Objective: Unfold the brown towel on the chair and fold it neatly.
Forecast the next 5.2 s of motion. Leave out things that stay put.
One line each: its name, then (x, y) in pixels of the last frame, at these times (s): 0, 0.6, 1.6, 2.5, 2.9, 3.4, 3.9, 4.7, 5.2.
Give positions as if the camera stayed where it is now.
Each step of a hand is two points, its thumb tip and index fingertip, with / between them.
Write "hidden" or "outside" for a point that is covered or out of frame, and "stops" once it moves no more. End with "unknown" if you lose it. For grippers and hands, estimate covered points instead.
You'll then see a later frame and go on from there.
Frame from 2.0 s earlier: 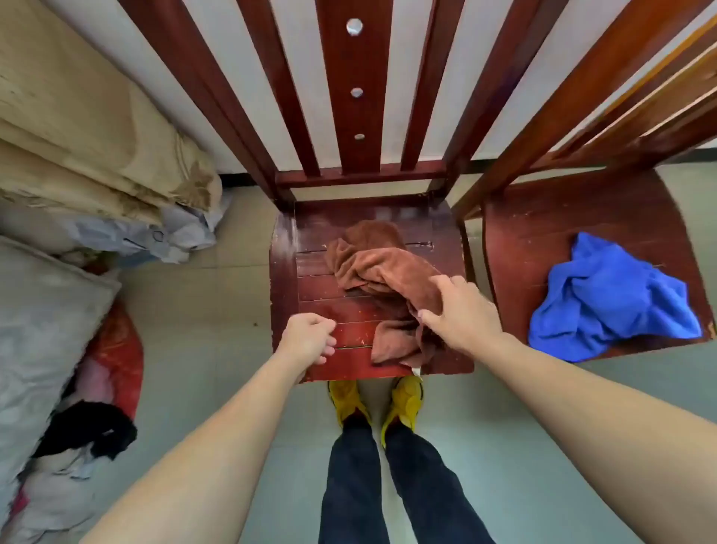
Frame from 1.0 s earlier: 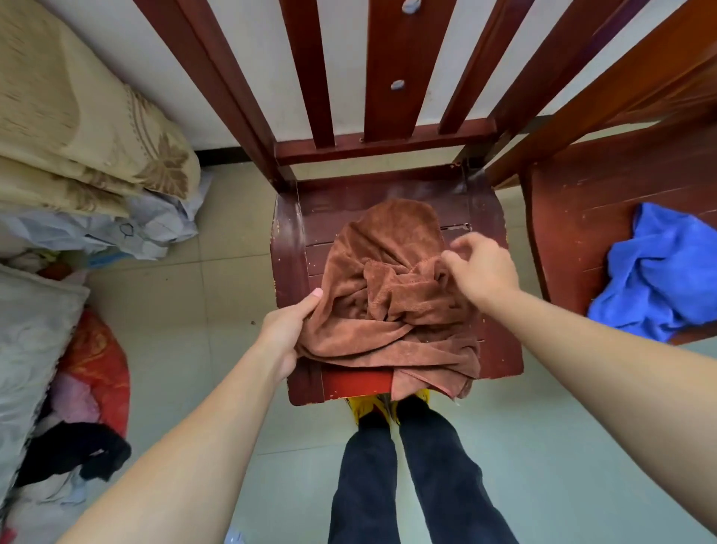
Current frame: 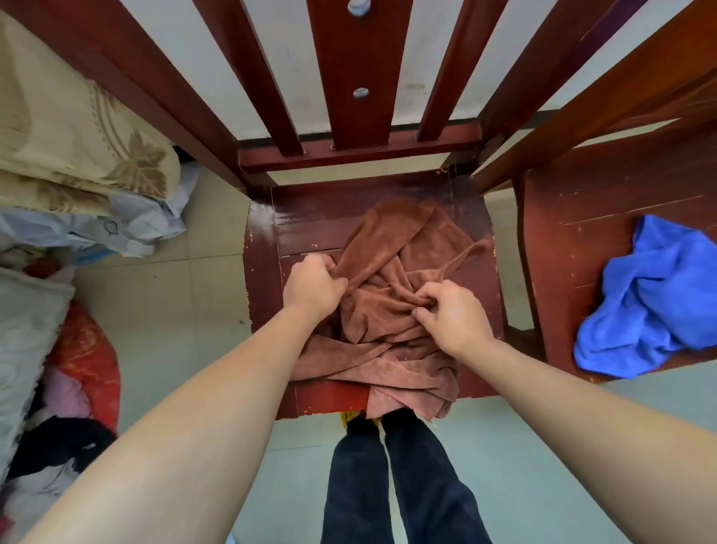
brown towel: (387, 303) (372, 312) (368, 278) (366, 292) stops
left hand: (344, 277)/(337, 277) (339, 267)/(323, 272) (309, 321)/(286, 310) (277, 330)/(258, 340) (320, 376)/(301, 381) (290, 353)/(273, 367) (310, 351)/(283, 345) (273, 286)/(258, 292) (305, 391)/(281, 400)
right hand: (416, 310)/(413, 301) (416, 245)/(430, 255) (395, 314)/(396, 295) (463, 302)/(471, 322) (461, 365)/(489, 357) (469, 324)/(494, 346) (445, 355)/(469, 354) (462, 262)/(468, 273) (460, 368)/(471, 384)

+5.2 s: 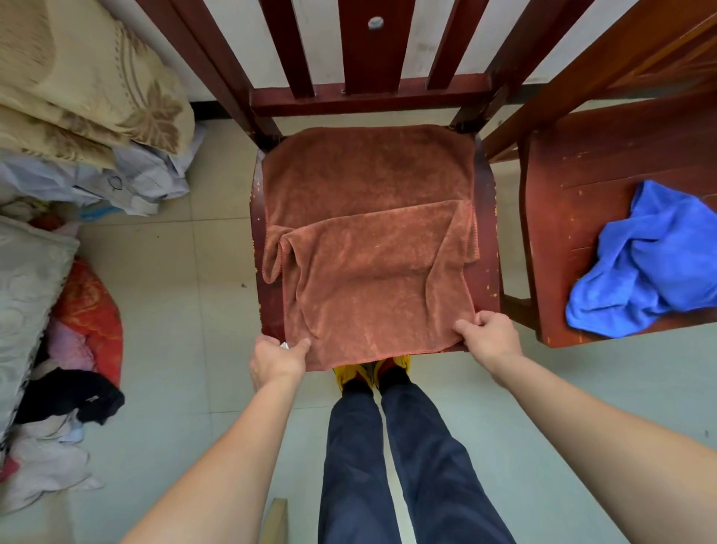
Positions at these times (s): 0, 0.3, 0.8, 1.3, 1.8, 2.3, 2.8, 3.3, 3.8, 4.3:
brown towel: (371, 247) (373, 249) (374, 340) (373, 435) (374, 445) (377, 314) (369, 258) (370, 243) stops
left hand: (306, 339)/(282, 347) (311, 334)/(304, 344) (274, 434)/(255, 447) outside outside (241, 370)/(238, 342) (238, 172)/(239, 179) (290, 151)/(278, 146) (293, 155)/(273, 145) (274, 151)/(265, 152)
right hand: (456, 322)/(465, 337) (453, 325)/(468, 330) (494, 424)/(500, 430) outside (547, 541)/(539, 527) (526, 341)/(510, 311) (493, 168)/(491, 175) (457, 139)/(472, 141) (438, 163)/(448, 150) (449, 146)/(460, 135)

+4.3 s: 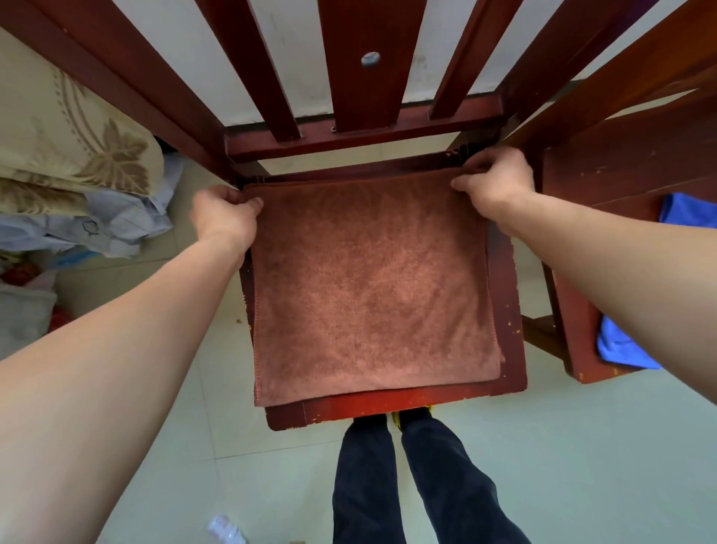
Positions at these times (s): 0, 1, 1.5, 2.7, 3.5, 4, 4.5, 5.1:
brown towel: (373, 286) (379, 284) (377, 288) (382, 316) (388, 325) (380, 276) (387, 274) (380, 276)
left hand: (259, 195)/(249, 198) (279, 367)/(280, 374) (297, 350)/(286, 340) (302, 444)/(285, 460) (261, 376)/(252, 353) (256, 217)/(250, 224) (319, 268)/(296, 231) (347, 342)/(321, 279)
right hand: (454, 175)/(465, 161) (494, 319)/(500, 334) (475, 315)/(489, 296) (492, 417)/(495, 415) (534, 335)/(530, 319) (490, 204)/(506, 211) (490, 242)/(498, 235) (459, 276)/(470, 269)

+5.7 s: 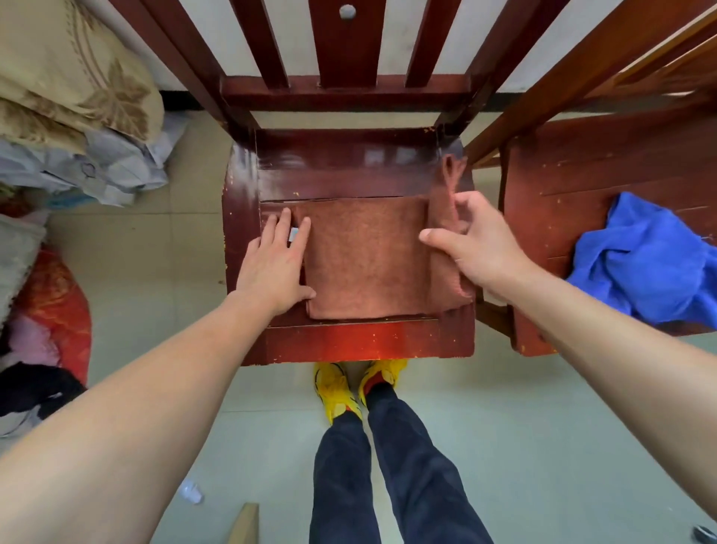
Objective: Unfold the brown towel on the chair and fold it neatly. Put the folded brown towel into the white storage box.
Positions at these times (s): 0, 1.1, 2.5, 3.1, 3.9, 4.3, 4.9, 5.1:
brown towel: (372, 256) (359, 258) (350, 269) (348, 272) (336, 292) (445, 388) outside outside
left hand: (315, 291)/(302, 213) (333, 301)/(326, 215) (320, 226)/(331, 208) (344, 237)/(343, 225) (314, 267)/(336, 247) (378, 340)/(430, 328) outside outside
right hand: (421, 231)/(437, 205) (397, 231)/(414, 220) (371, 344)/(359, 311) (358, 358)/(344, 310) (344, 317)/(367, 300) (468, 462)/(486, 396) outside outside

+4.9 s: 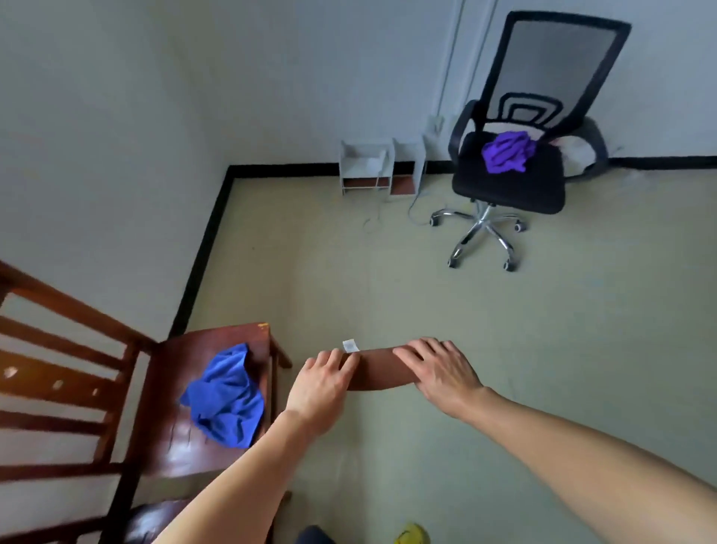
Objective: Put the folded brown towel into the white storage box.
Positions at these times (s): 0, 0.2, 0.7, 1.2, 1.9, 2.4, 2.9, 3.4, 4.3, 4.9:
brown towel: (379, 369) (462, 293) (680, 194) outside outside outside outside outside outside outside
left hand: (326, 407)/(348, 367) (393, 327)/(420, 294) (576, 210)/(618, 199) outside outside outside outside outside outside outside
right hand: (430, 396)/(407, 364) (496, 334)/(476, 299) (687, 261)/(688, 232) outside outside outside outside outside outside outside

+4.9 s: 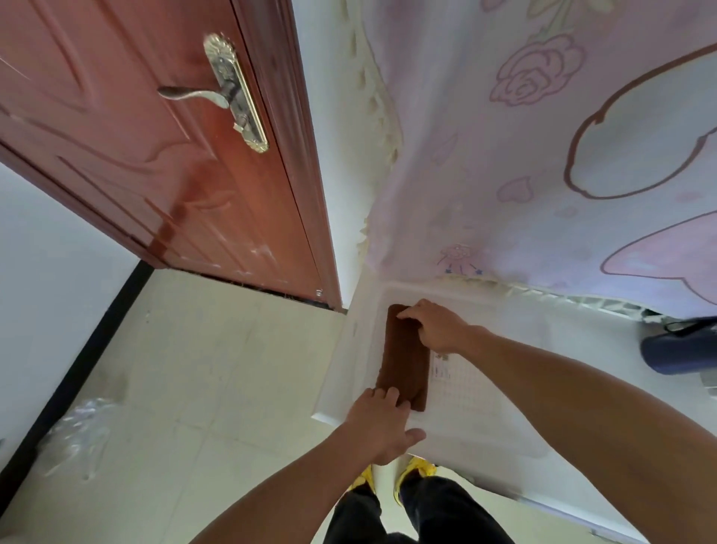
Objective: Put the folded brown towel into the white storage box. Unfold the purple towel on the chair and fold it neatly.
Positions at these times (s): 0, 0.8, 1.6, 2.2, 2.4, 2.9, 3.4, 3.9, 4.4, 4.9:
brown towel: (404, 359) (424, 407) hidden hidden hidden hidden hidden hidden hidden hidden
left hand: (422, 426)/(402, 404) outside unknown
right hand: (424, 329)/(399, 314) outside/(241, 542) unknown

